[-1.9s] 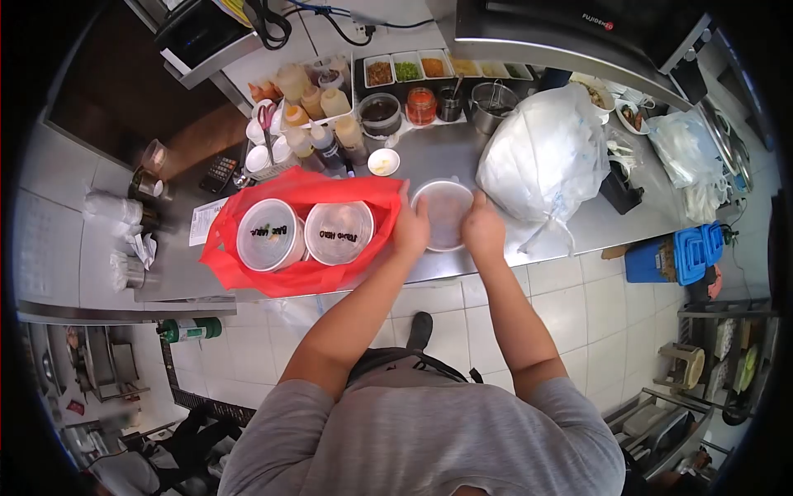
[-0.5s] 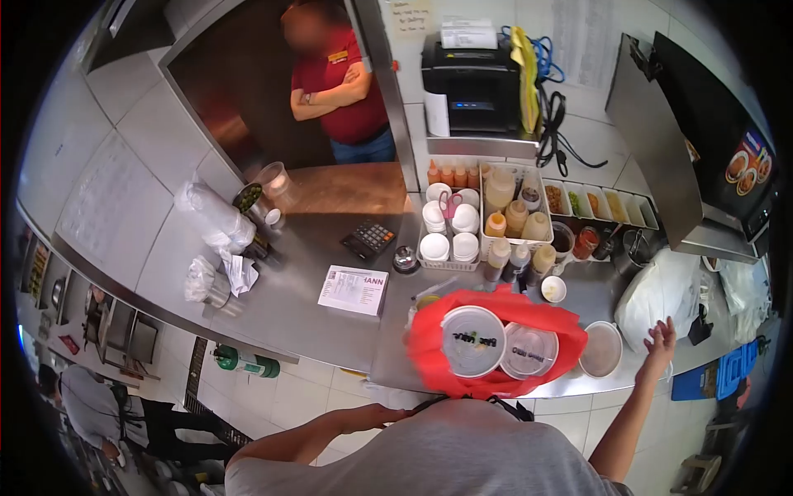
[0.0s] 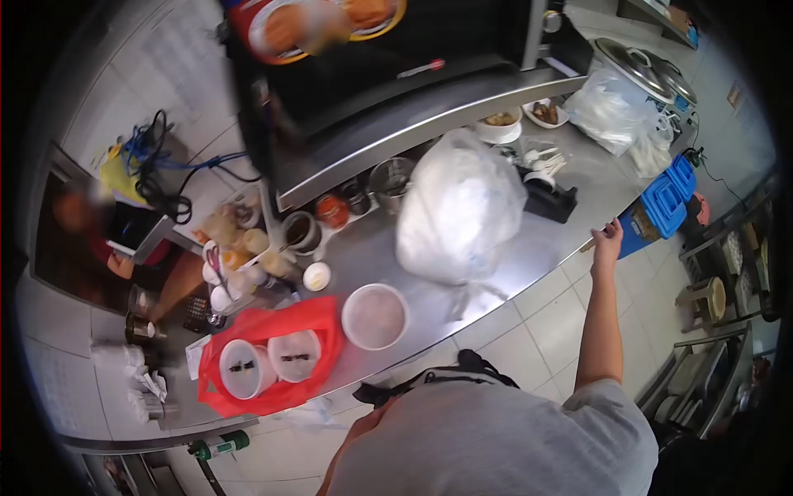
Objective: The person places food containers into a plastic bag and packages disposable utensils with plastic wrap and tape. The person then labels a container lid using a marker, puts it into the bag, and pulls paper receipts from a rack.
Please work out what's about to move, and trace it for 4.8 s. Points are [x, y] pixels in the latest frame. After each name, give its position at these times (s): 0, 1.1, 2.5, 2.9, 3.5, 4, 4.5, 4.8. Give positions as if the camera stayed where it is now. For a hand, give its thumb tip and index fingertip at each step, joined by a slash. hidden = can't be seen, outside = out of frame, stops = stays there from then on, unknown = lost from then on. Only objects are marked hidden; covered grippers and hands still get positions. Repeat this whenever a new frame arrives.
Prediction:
round food container with clear lid: [374, 316] [374, 316] [374, 316] [374, 316] [374, 316] [385, 326] [432, 348] [418, 336]
strip of clear tape: hidden [556, 274] hidden hidden [367, 358] hidden hidden hidden
left hand: [378, 406]/[394, 401] [545, 300]/[538, 279] [544, 250]/[537, 251] [417, 311]/[413, 296] [371, 380]/[354, 374] [383, 359]/[374, 352] [432, 374]/[424, 357] [407, 365]/[405, 350]
right hand: [594, 231]/[614, 219] [548, 213]/[544, 221] [577, 336]/[572, 343] [551, 313]/[552, 317] [365, 258]/[367, 253] [392, 296]/[391, 301] [417, 320]/[405, 331] [421, 307]/[401, 319]

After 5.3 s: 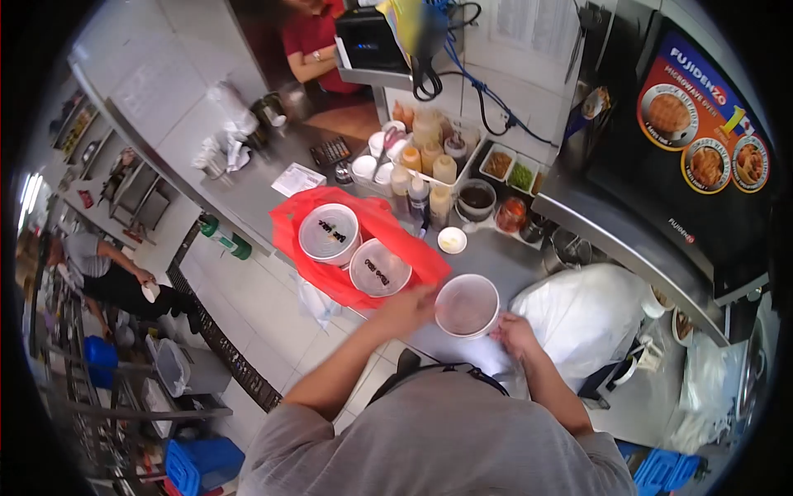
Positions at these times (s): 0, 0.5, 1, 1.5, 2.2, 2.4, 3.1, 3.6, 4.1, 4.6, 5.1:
marker pen: hidden hidden [417, 281] [438, 288] [565, 321] [558, 317] [514, 297] [486, 306] [499, 305] stops
black marker cap: hidden hidden [413, 265] [397, 298] hidden hidden [446, 296] [441, 304] stops
left hand: [441, 306]/[432, 292] [429, 225]/[427, 225] [427, 289]/[425, 271] [402, 302]/[409, 297] [385, 332]/[378, 338] [365, 383]/[370, 379] [456, 294]/[444, 301] [454, 305]/[447, 317] stops
right hand: [497, 320]/[490, 314] [531, 338]/[535, 326] [457, 291]/[447, 280] [410, 279]/[407, 284] [561, 300]/[549, 313] [542, 301]/[537, 305] [496, 293]/[503, 287] [470, 309]/[476, 304] [481, 307]/[486, 303] stops

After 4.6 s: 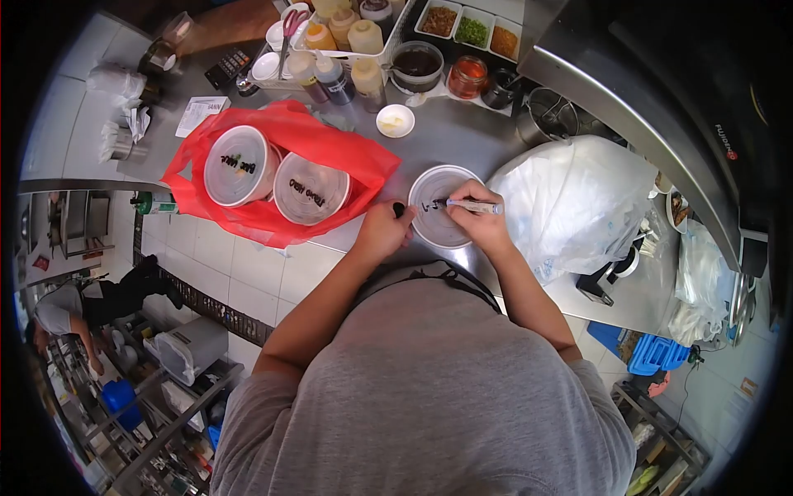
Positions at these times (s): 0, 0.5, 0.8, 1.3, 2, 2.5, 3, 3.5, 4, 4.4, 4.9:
marker pen: [472, 205] [479, 205] [478, 205] [482, 199] [488, 201] [491, 197] [494, 200] [497, 198] [484, 231] [478, 254] [543, 234]
black marker cap: [399, 208] [398, 209] [398, 209] [398, 207] [397, 207] [397, 207] [397, 206] [397, 206] [424, 234] [445, 259] [505, 232]
right hand: [450, 208]/[455, 203] [455, 208]/[461, 204] [456, 208]/[461, 204] [462, 204]/[465, 198] [467, 205]/[470, 199] [469, 202]/[473, 196] [472, 203]/[475, 199] [475, 202]/[478, 197] [457, 243]/[465, 232] [457, 274]/[461, 265] [525, 245]/[529, 233]

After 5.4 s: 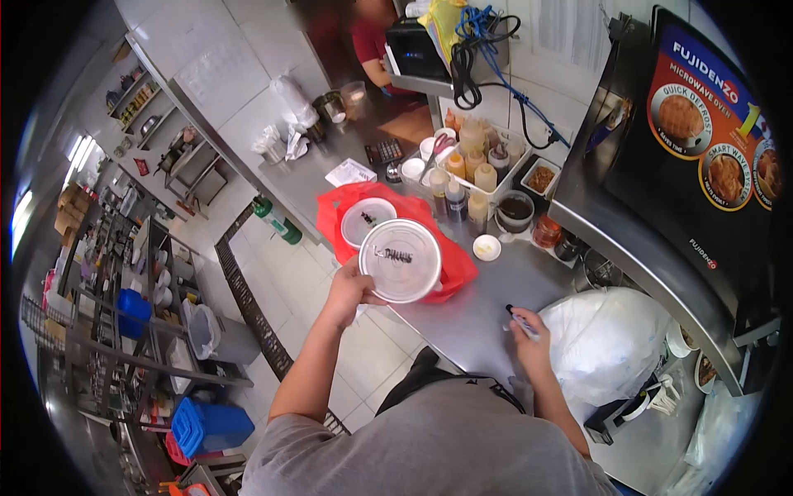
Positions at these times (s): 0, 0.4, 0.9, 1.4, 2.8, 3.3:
marker pen: [524, 325] [517, 303] [514, 297] [514, 297] [514, 297] hidden
black marker cap: [511, 310] [534, 291] [530, 286] [530, 286] [530, 286] hidden
white paper receipt: hidden [405, 5] [429, 9] outside [215, 234] [199, 220]
white paper receipt: hidden outside outside outside [221, 71] outside
left hand: [375, 284]/[381, 259] [358, 132]/[361, 120] outside outside [235, 250]/[234, 230] [214, 239]/[211, 225]
right hand: [515, 325]/[517, 313] [519, 309]/[525, 295] [505, 329]/[524, 316] [489, 282]/[505, 268] [234, 68]/[231, 64] unknown

